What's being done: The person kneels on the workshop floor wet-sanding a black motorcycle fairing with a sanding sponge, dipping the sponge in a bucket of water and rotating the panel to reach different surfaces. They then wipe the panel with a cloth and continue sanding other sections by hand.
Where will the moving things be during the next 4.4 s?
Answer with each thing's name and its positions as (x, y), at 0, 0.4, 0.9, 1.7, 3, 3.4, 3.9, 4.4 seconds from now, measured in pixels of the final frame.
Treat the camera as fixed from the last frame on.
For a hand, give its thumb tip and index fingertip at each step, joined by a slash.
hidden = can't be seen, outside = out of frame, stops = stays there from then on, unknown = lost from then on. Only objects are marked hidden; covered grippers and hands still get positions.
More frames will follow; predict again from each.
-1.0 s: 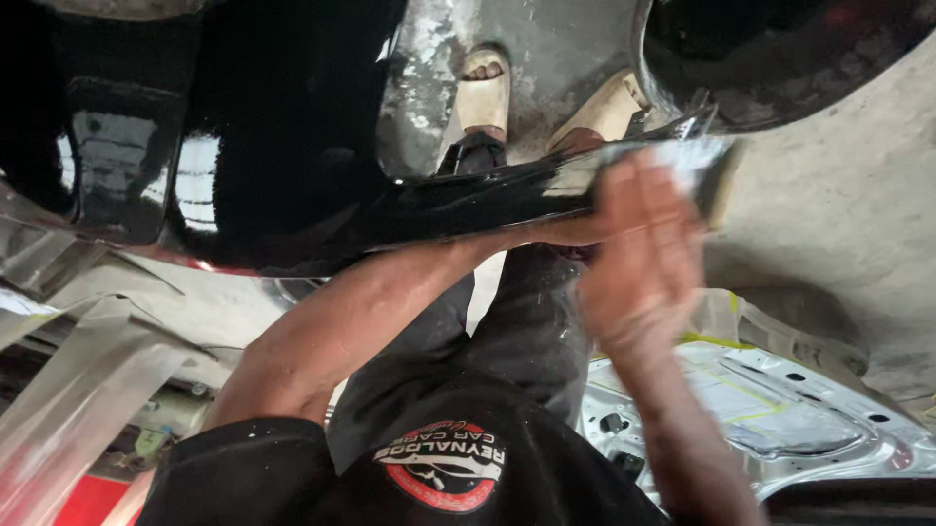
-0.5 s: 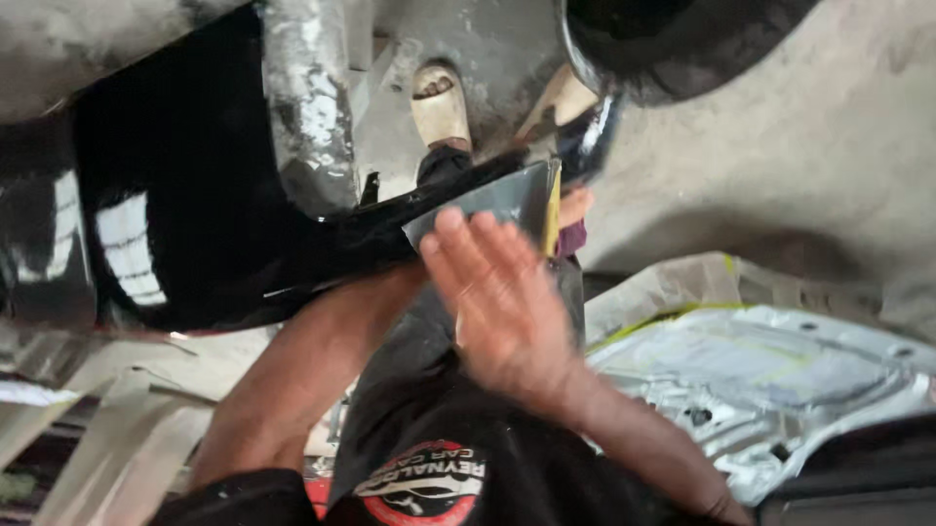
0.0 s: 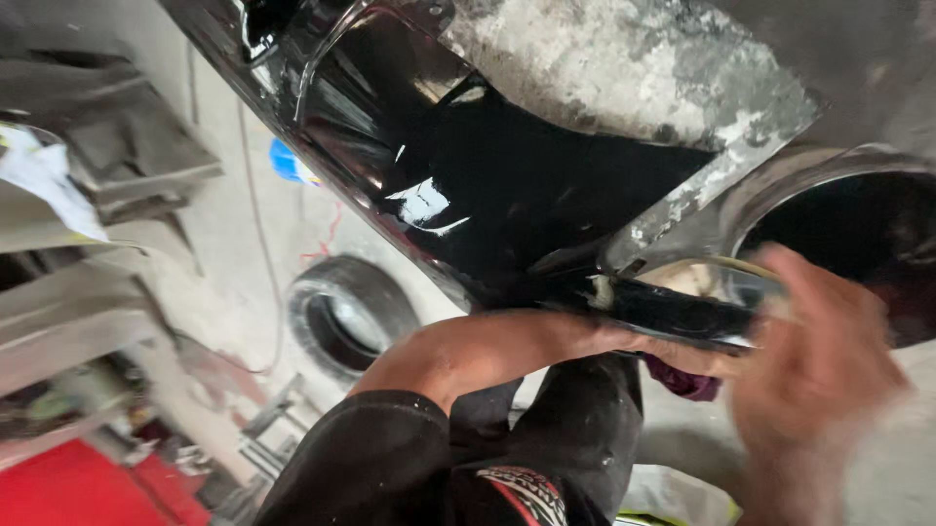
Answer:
gray and yellow sanding sponge: (749, 285) (509, 177) (461, 158) (512, 43) (688, 49) outside (787, 501) (678, 428)
purple cloth: (682, 380) (685, 372) (656, 380) (764, 416) (154, 267) (308, 195) outside (800, 348)
left hand: (710, 352)/(770, 348) (707, 327)/(777, 342) (695, 296)/(756, 301) (796, 337)/(821, 318) (109, 239)/(132, 232) (279, 206)/(280, 176) outside (774, 388)/(784, 380)
right hand: (774, 299)/(765, 250) (540, 148)/(524, 133) (456, 95)/(477, 85) outside outside outside (824, 521)/(836, 513) (679, 432)/(676, 440)

